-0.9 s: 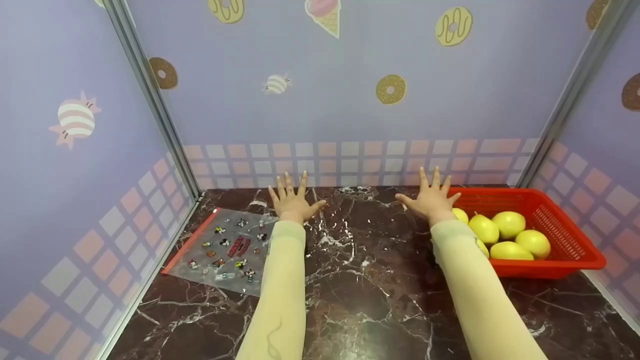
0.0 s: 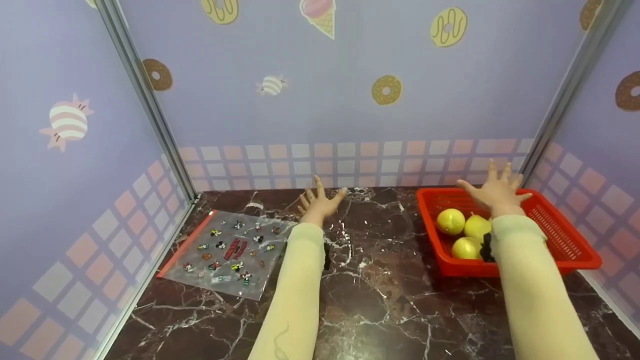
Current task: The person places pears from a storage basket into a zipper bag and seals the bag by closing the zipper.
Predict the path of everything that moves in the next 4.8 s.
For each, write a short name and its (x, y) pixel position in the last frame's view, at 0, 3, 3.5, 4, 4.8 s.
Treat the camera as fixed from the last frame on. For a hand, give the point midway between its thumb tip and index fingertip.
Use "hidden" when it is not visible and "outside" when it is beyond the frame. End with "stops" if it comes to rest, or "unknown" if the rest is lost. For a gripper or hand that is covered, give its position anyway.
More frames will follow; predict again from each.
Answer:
red plastic basket: (505, 231) (468, 233) (432, 236) (404, 242) (380, 245)
left hand: (326, 178) (402, 232) (367, 236) (333, 242) (310, 249)

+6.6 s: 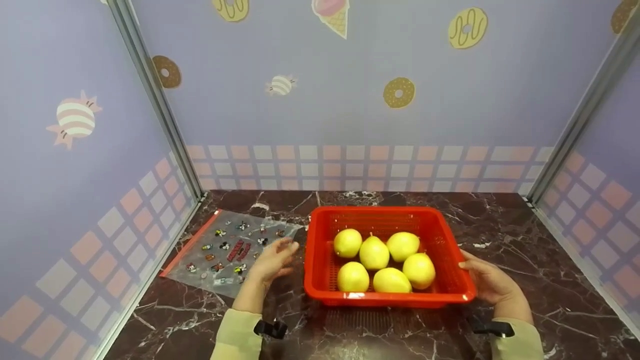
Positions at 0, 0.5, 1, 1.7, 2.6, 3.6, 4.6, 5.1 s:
clear printed zipper bag: (230, 252) (231, 253) (228, 257) (224, 278) (219, 273) (226, 255) (226, 251) (236, 250)
left hand: (292, 237) (235, 226) (228, 248) (227, 242) (251, 234) (265, 232) (272, 241) (270, 228)

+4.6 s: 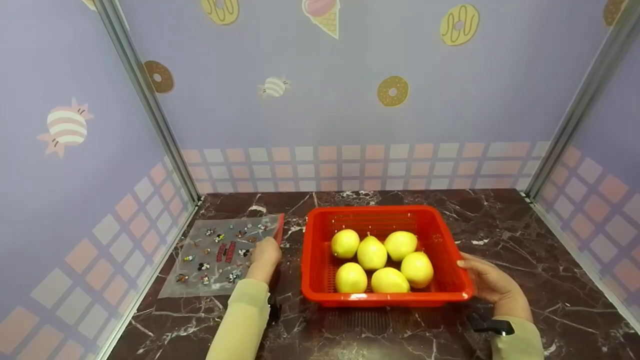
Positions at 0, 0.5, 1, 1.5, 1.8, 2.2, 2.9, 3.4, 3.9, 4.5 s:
clear printed zipper bag: (223, 255) (233, 254) (249, 251) (264, 252) (270, 253) (273, 252) (284, 243) (289, 247) stops
left hand: (269, 243) (267, 231) (271, 218) (288, 220) (292, 221) (295, 224) (264, 216) (275, 222) (278, 220) (280, 218)
right hand: (447, 254) (447, 253) (441, 223) (315, 217) (295, 222) (297, 226) (322, 232) stops

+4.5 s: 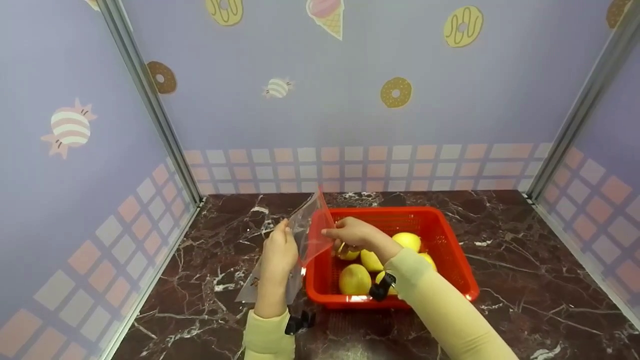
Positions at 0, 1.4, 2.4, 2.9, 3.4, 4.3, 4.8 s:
yellow pear: (355, 280) (355, 280) (355, 281) (354, 274) (349, 260) (320, 222) (313, 223)
right hand: (322, 234) (341, 270) (341, 284) (341, 272) (336, 255) (316, 212) (305, 213)

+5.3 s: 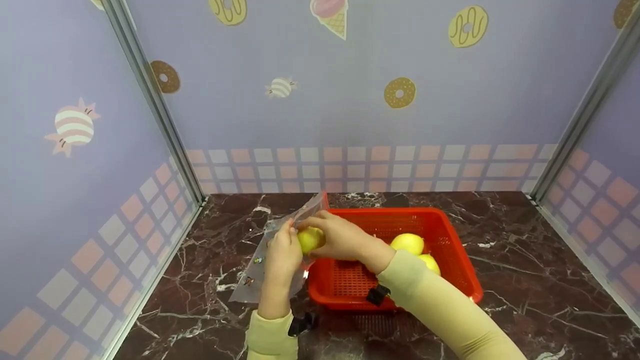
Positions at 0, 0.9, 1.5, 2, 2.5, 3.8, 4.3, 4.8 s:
right hand: (300, 237) (295, 236) (305, 233) (335, 237) (362, 246) (381, 280) (383, 279) (377, 269)

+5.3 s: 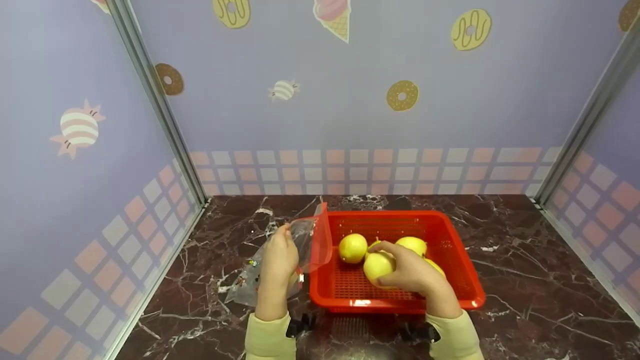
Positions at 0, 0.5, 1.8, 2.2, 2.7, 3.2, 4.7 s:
yellow pear: (381, 269) (374, 257) (314, 240) (303, 247) (300, 262) stops
right hand: (369, 264) (363, 247) (305, 223) (304, 232) (308, 231) (323, 230) (385, 236)

